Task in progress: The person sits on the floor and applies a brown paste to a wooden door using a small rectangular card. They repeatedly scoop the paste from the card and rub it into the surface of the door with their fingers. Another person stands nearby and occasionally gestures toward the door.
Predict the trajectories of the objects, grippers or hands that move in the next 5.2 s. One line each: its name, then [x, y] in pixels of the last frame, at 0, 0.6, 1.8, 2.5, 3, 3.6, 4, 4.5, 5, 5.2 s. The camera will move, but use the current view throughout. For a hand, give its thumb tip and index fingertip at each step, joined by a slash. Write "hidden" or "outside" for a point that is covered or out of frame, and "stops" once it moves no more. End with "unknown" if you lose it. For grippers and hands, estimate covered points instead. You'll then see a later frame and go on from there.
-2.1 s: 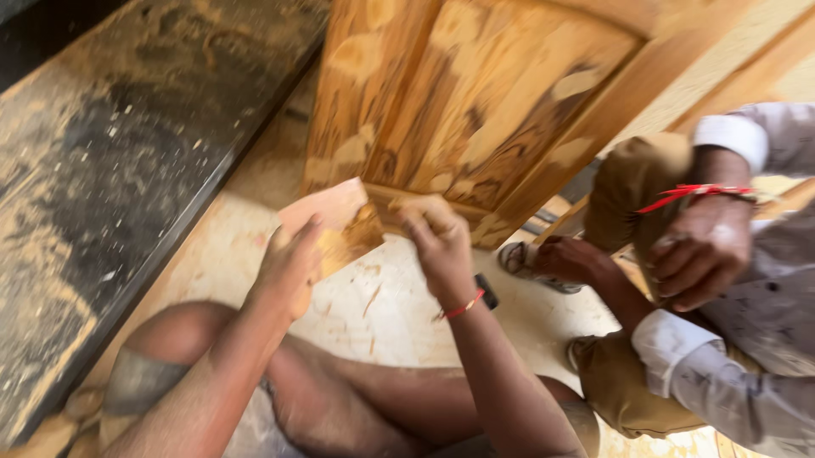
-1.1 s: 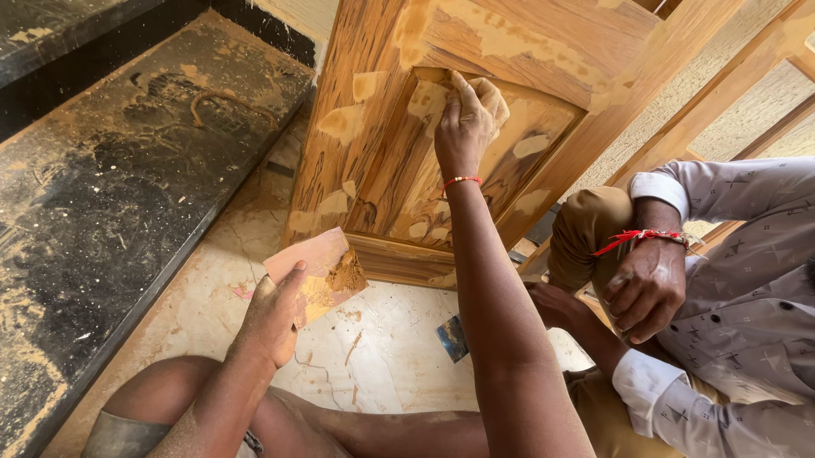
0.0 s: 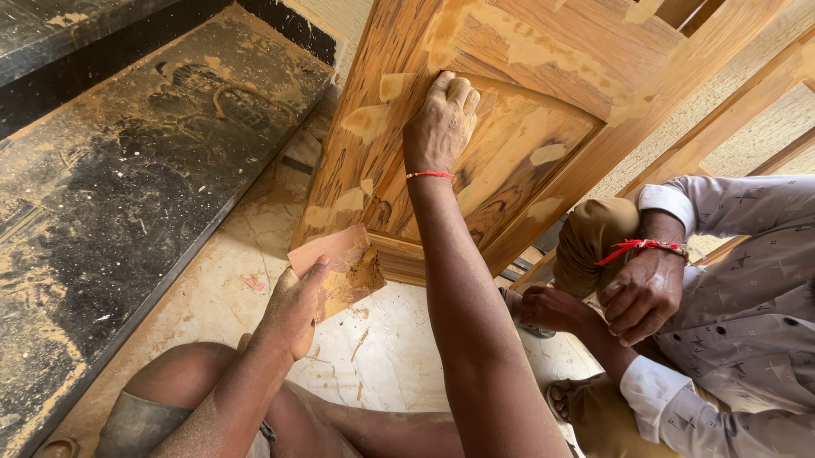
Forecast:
pink rectangular card with brown paste: [337, 270] [335, 270] [333, 266] [330, 267] [304, 230] [302, 237] [308, 243] [307, 259] stops
left hand: [324, 259]/[331, 258] [323, 258]/[333, 258] [322, 257]/[328, 256] [321, 256]/[327, 256] [287, 231]/[288, 229] [283, 232]/[288, 229] [290, 236]/[286, 236] [291, 248]/[289, 247] [296, 250]/[298, 242] [296, 250]/[299, 243]
right hand: [438, 108]/[451, 74] [450, 99]/[446, 75] [453, 89]/[441, 73] [460, 97]/[449, 99] [394, 227]/[382, 208] [382, 247]/[377, 227] [450, 263]/[448, 247] [518, 228]/[525, 206] [575, 158]/[598, 128] [576, 153]/[599, 123]

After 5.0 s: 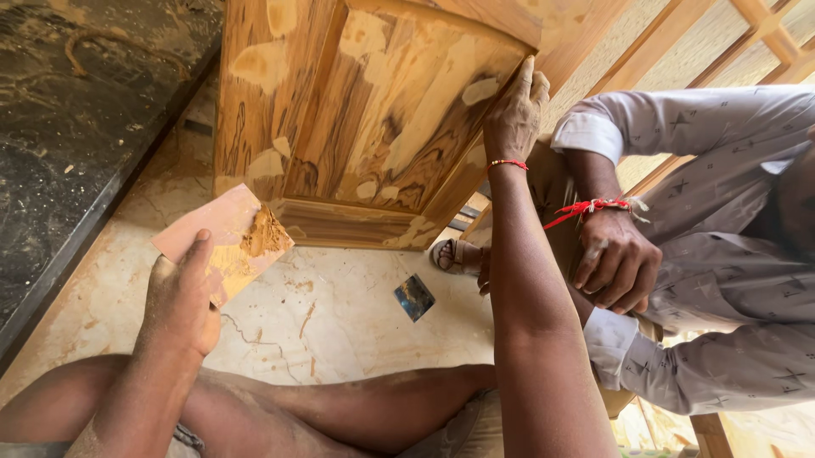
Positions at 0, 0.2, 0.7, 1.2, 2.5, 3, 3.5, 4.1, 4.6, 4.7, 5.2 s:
right hand: [514, 94]/[535, 57] [514, 88]/[535, 51] [521, 93]/[535, 68] [521, 88]/[526, 58] [538, 81]/[542, 49] [523, 105]/[532, 62] [526, 100]/[532, 55] [509, 94]/[527, 56] [488, 118]/[513, 79] [484, 126]/[508, 84] [529, 90]/[530, 72]

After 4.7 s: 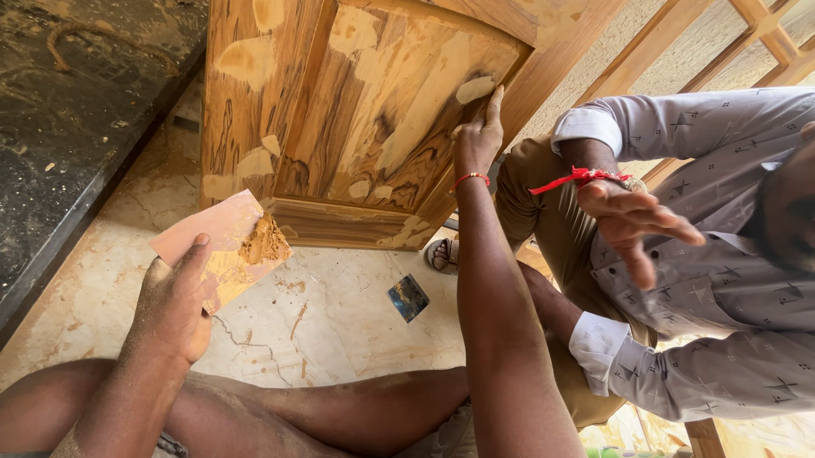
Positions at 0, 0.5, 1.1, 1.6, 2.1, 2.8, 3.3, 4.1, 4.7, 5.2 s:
pink rectangular card with brown paste: [223, 248] [222, 251] [226, 248] [236, 246] [241, 247] [250, 247] [234, 245] [230, 260] stops
left hand: [203, 239]/[214, 228] [201, 240]/[213, 229] [203, 240]/[216, 233] [211, 242]/[213, 239] [225, 237]/[240, 235] [239, 244]/[252, 240] [220, 238]/[236, 240] [215, 249]/[228, 245] stops
right hand: [480, 126]/[504, 84] [524, 91]/[525, 73] [526, 87]/[519, 73] [366, 218]/[354, 200] [298, 269]/[287, 242] [294, 273]/[284, 257] [319, 256]/[307, 257] [504, 121]/[506, 95] [516, 124]/[521, 77] [509, 110]/[506, 96]

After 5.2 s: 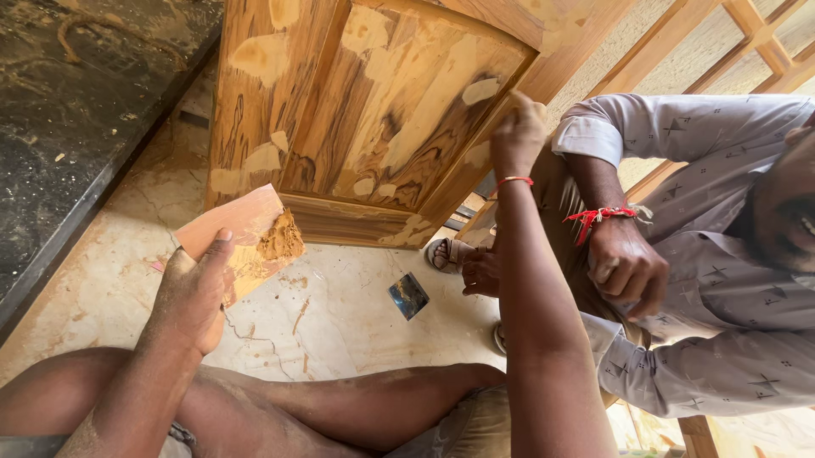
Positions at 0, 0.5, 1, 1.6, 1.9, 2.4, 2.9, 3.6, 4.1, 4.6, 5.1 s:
pink rectangular card with brown paste: [242, 243] [242, 244] [243, 243] [242, 243] [241, 244] [245, 243] [241, 239] [245, 246] [254, 248] [250, 247] [258, 249]
left hand: [229, 231]/[239, 231] [229, 233]/[240, 228] [229, 231]/[240, 231] [228, 234]/[237, 230] [229, 233]/[239, 229] [231, 235]/[236, 231] [230, 228]/[238, 224] [233, 236]/[239, 231] [244, 240]/[247, 228] [237, 241]/[230, 227] [245, 245]/[237, 232]
right hand: [511, 106]/[508, 93] [510, 98]/[518, 69] [486, 123]/[500, 88] [508, 115]/[510, 88] [520, 89]/[520, 65] [525, 106]/[519, 80] [516, 108]/[507, 85] [471, 155]/[488, 123] [445, 192]/[460, 161] [459, 178]/[461, 156] [461, 165]/[481, 134]

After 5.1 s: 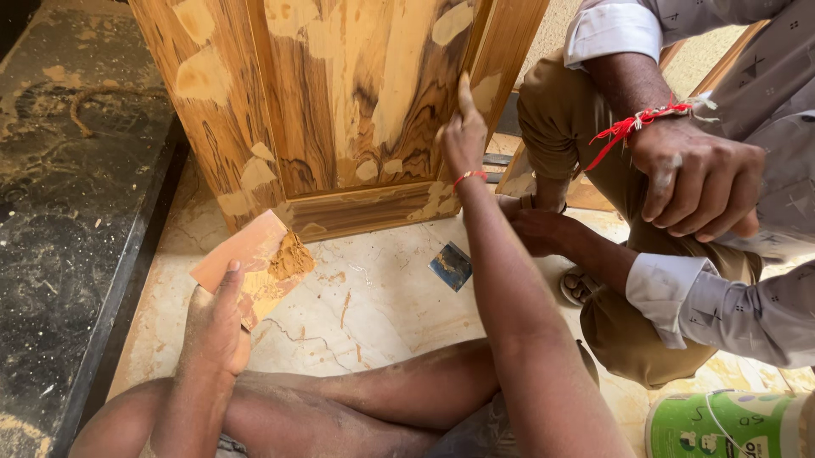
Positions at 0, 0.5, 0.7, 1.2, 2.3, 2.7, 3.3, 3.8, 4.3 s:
pink rectangular card with brown paste: [255, 266] [255, 268] [253, 269] [255, 265] [260, 265] [267, 271] [280, 274] [280, 267] [261, 275]
left hand: [235, 267]/[236, 254] [236, 269]/[241, 257] [234, 267]/[236, 254] [236, 264]/[240, 253] [240, 265]/[248, 253] [249, 267]/[262, 265] [269, 272]/[283, 264] [265, 266]/[283, 266] [245, 269]/[255, 266]
right hand: [455, 115]/[466, 73] [440, 168]/[446, 135] [435, 176]/[444, 145] [436, 182]/[441, 162] [424, 191]/[413, 178] [354, 282]/[327, 262] [323, 293]/[301, 267] [337, 284]/[315, 281] [436, 199]/[428, 191]

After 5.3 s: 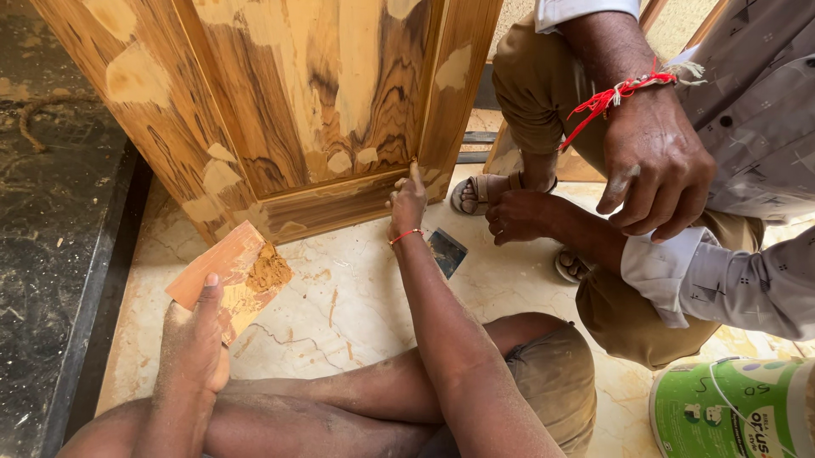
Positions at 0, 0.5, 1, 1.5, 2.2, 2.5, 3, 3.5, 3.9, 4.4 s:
left hand: [213, 280]/[211, 269] [213, 284]/[216, 270] [209, 285]/[213, 272] [211, 284]/[213, 271] [214, 285]/[224, 275] [214, 286]/[221, 274] [216, 279]/[227, 270] [224, 274]/[234, 277] [216, 276]/[225, 262] [219, 276]/[232, 266]
right hand: [405, 183]/[414, 162] [408, 172]/[416, 158] [413, 164]/[424, 140] [415, 182]/[415, 164] [417, 170]/[413, 159] [417, 173]/[418, 156] [424, 179]/[421, 162] [419, 162]/[424, 147] [418, 158]/[412, 151] [422, 126]/[415, 117]

